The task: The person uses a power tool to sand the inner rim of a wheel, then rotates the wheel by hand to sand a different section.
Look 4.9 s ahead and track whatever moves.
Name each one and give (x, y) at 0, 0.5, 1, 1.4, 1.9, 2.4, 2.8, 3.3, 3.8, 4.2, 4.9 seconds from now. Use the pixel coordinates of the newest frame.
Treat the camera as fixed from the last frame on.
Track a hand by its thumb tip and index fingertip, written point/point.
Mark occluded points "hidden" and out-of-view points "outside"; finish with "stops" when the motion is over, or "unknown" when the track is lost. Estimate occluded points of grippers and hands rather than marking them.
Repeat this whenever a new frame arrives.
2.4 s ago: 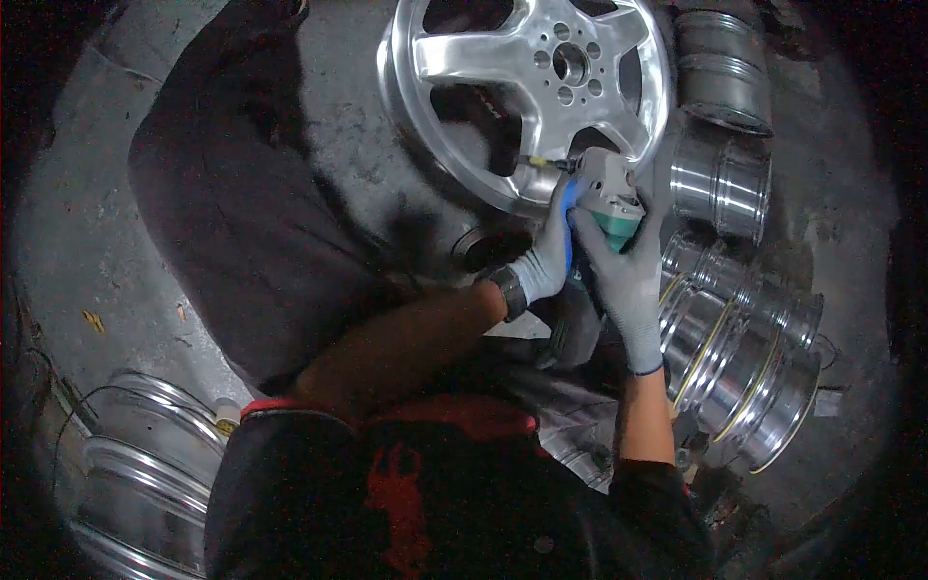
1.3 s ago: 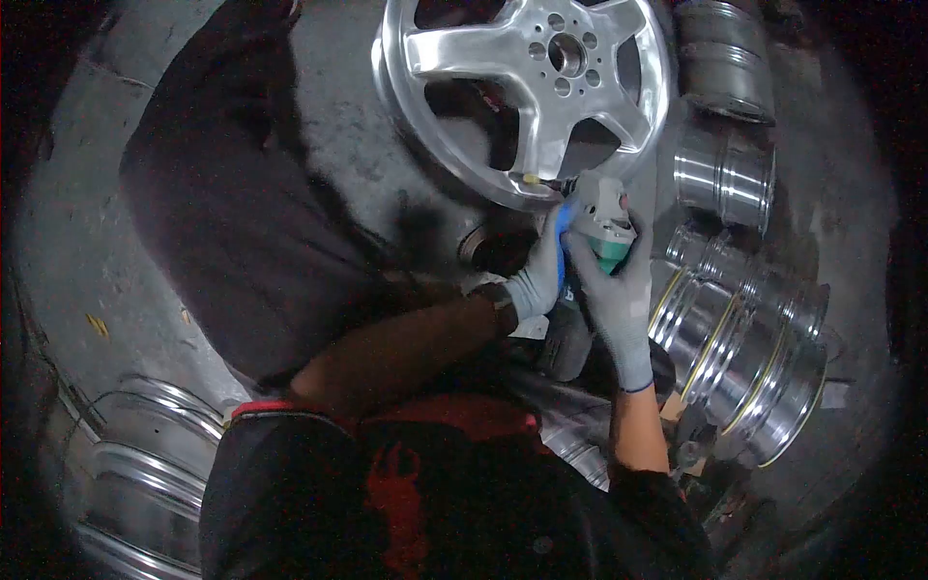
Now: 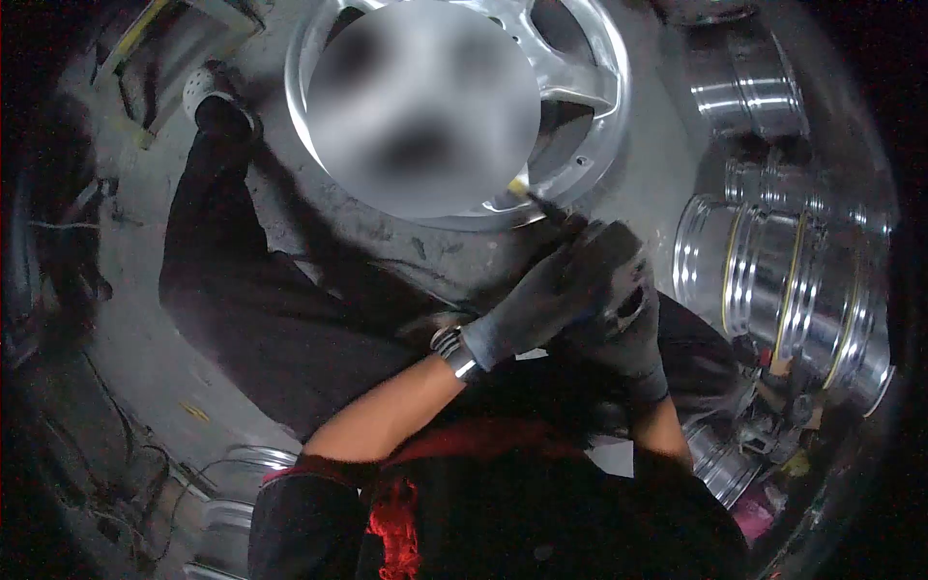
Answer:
green and gray angle grinder with sanding bit: (609, 283) (591, 275) (570, 297) (541, 270) (510, 282) (490, 290) (497, 282) (509, 283) (506, 284) (512, 284) (493, 284)
left hand: (607, 287)/(605, 231) (583, 325)/(595, 248) (562, 309)/(569, 285) (552, 317)/(567, 270) (503, 334)/(520, 292) (478, 357)/(496, 311) (486, 339)/(498, 298) (496, 333)/(508, 294) (492, 330)/(502, 291) (498, 331)/(509, 292) (478, 328)/(488, 294)
right hand: (560, 337)/(608, 245) (570, 314)/(597, 233) (563, 320)/(577, 252) (538, 294)/(547, 235) (519, 295)/(531, 231) (512, 287)/(517, 229) (525, 275)/(522, 228) (526, 284)/(530, 231) (512, 293)/(528, 235) (517, 292)/(530, 237) (506, 298)/(527, 226)

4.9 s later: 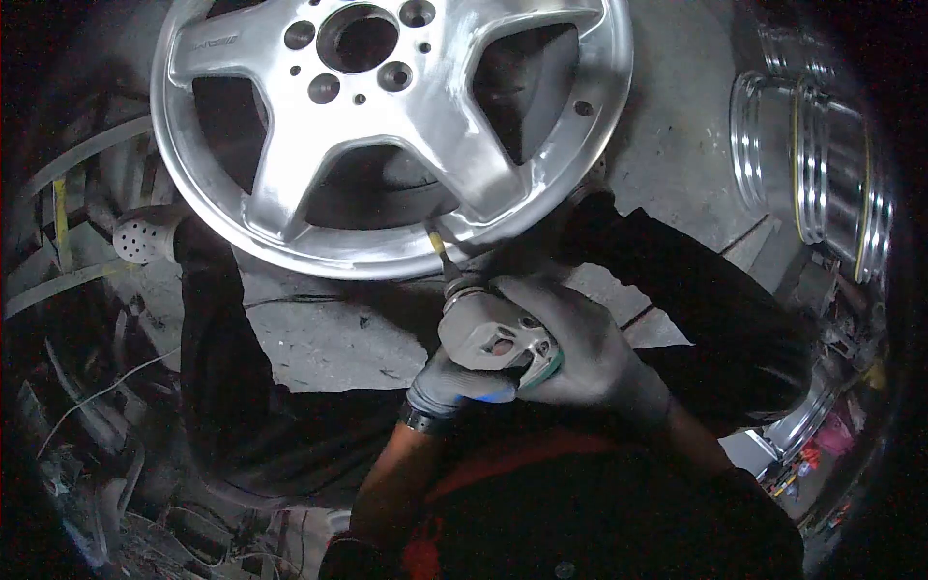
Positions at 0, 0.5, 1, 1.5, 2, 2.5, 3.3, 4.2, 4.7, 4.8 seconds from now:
green and gray angle grinder with sanding bit: (500, 338) (503, 324) (512, 324) (490, 340) (502, 338) (521, 342) (523, 353) (544, 354) (588, 332) (581, 332)
left hand: (498, 385)/(511, 317) (508, 358)/(515, 326) (509, 364)/(521, 315) (499, 389)/(500, 330) (509, 389)/(509, 322) (527, 390)/(532, 316) (531, 405)/(536, 328) (549, 402)/(552, 329) (588, 388)/(595, 309) (585, 386)/(591, 309)
right hand: (512, 372)/(514, 282) (513, 364)/(517, 263) (519, 366)/(528, 266) (506, 376)/(506, 281) (516, 370)/(518, 281) (525, 368)/(524, 286) (532, 378)/(536, 304) (549, 386)/(556, 305) (585, 374)/(593, 283) (582, 377)/(587, 282)

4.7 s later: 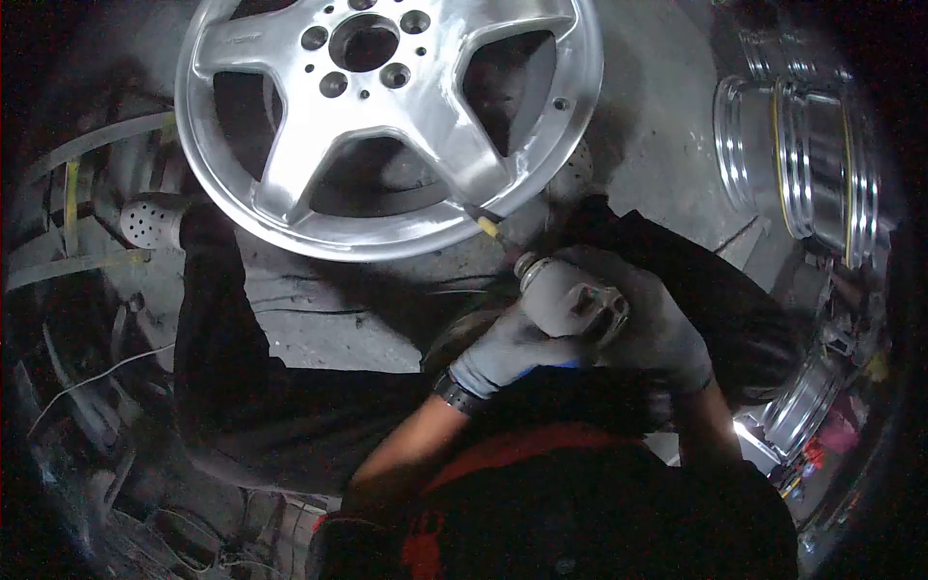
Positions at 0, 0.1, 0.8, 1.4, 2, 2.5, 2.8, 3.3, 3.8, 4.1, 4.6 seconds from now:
green and gray angle grinder with sanding bit: (573, 302) (566, 301) (548, 311) (577, 307) (697, 255) (662, 202) (651, 192) (629, 167) (657, 141) (655, 85) (634, 20)
silver five-spoke AMG wheel: (364, 45) (364, 45) (364, 45) (364, 45) (364, 45) (371, 38) (383, 39) (389, 41) (377, 42) stops
left hand: (576, 357)/(580, 284) (573, 355)/(576, 283) (557, 362)/(560, 300) (546, 396)/(533, 294) (634, 360)/(598, 295) (181, 178)/(172, 171) (185, 151)/(198, 145) (197, 134)/(198, 143) (189, 147)/(192, 166) (221, 192)/(230, 196) (277, 222)/(286, 221)
right hand: (572, 343)/(574, 251) (570, 346)/(568, 251) (560, 350)/(552, 259) (554, 383)/(595, 230) (713, 235)/(681, 192) (681, 184)/(643, 181) (665, 170)/(626, 162) (627, 141)/(578, 130) (663, 133)/(611, 113) (665, 67)/(630, 61) (622, 5)/outside

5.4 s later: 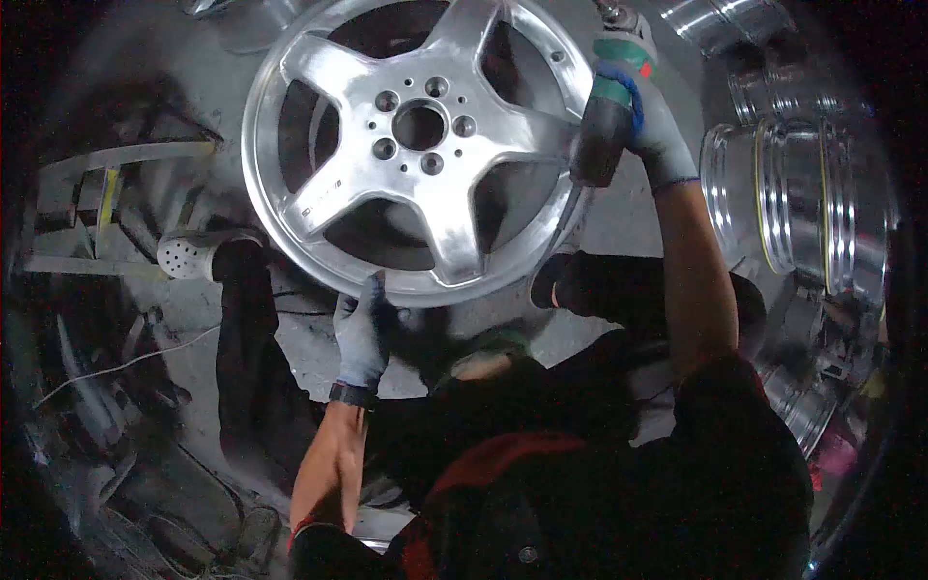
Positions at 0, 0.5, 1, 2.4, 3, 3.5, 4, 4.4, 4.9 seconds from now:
green and gray angle grinder with sanding bit: (612, 94) (642, 145) (617, 199) (633, 132) (662, 294) (703, 390) (646, 356) (640, 306) (627, 319)
silver five-spoke AMG wheel: (419, 126) (420, 124) (420, 124) (434, 137) stops
left hand: (374, 275)/(379, 272) (299, 252)/(319, 252) (270, 142)/(261, 141) (299, 227)/(302, 232) (630, 390)/(600, 324) (632, 444)/(622, 384) (608, 407)/(613, 344) (633, 320)/(637, 284) (632, 348)/(634, 295)
right hand: (596, 100)/(595, 61) (646, 128)/(627, 115) (622, 179)/(604, 174) (627, 115)/(620, 108) (711, 289)/(669, 240) (758, 413)/(719, 342) (616, 350)/(660, 301) (633, 321)/(646, 254) (621, 353)/(633, 286)

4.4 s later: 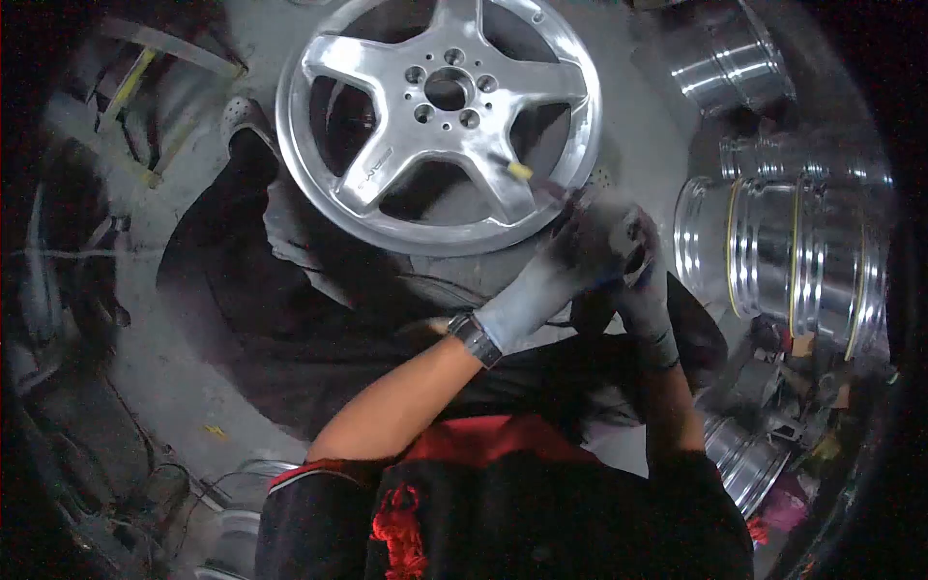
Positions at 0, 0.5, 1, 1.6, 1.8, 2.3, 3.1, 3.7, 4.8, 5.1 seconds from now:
green and gray angle grinder with sanding bit: (609, 254) (592, 286) (579, 292) (569, 276) (579, 287) (565, 281) (554, 283) stops
left hand: (603, 260)/(608, 235) (595, 313)/(601, 269) (568, 290)/(583, 277) (561, 304)/(569, 273) (569, 307)/(575, 272) (565, 305)/(571, 268) (552, 308)/(558, 280) (554, 307)/(561, 283) (547, 304)/(557, 286) (556, 308)/(562, 281)
right hand: (601, 267)/(618, 209) (584, 316)/(602, 254) (563, 323)/(580, 263) (556, 303)/(578, 244) (559, 311)/(582, 254) (550, 311)/(570, 257) (541, 310)/(564, 248) (538, 314)/(561, 255) (536, 320)/(559, 249) (543, 316)/(566, 253)

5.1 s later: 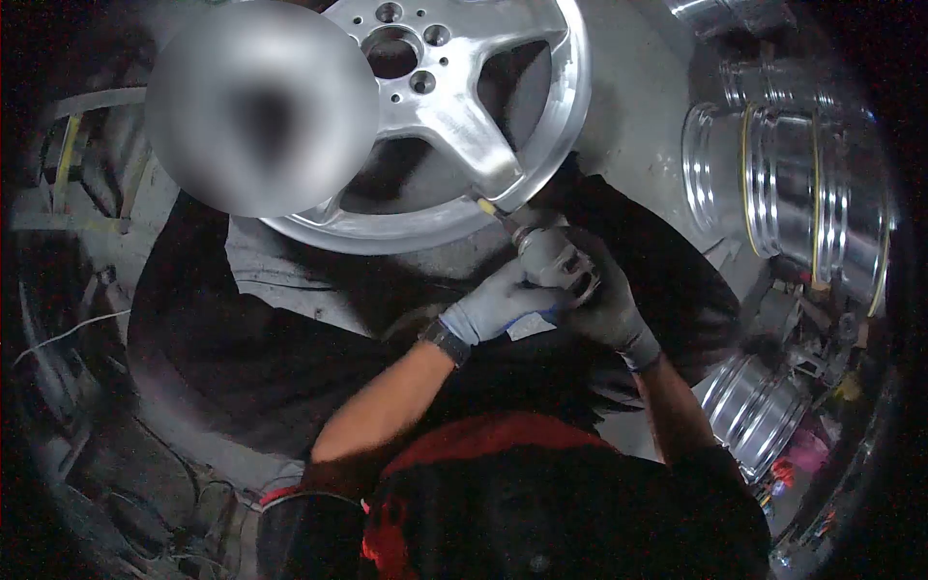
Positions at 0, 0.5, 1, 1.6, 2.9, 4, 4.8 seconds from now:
green and gray angle grinder with sanding bit: (558, 265) (546, 261) (544, 245) (568, 256) (590, 271) (587, 275) (600, 265)
left hand: (561, 295)/(565, 257) (548, 290)/(553, 254) (547, 277)/(558, 243) (573, 291)/(567, 235) (602, 298)/(603, 246) (594, 314)/(595, 261) (600, 295)/(604, 252)
right hand: (546, 307)/(566, 227) (541, 298)/(551, 220) (541, 288)/(544, 198) (556, 298)/(573, 212) (581, 312)/(598, 231) (582, 325)/(591, 235) (589, 314)/(606, 224)

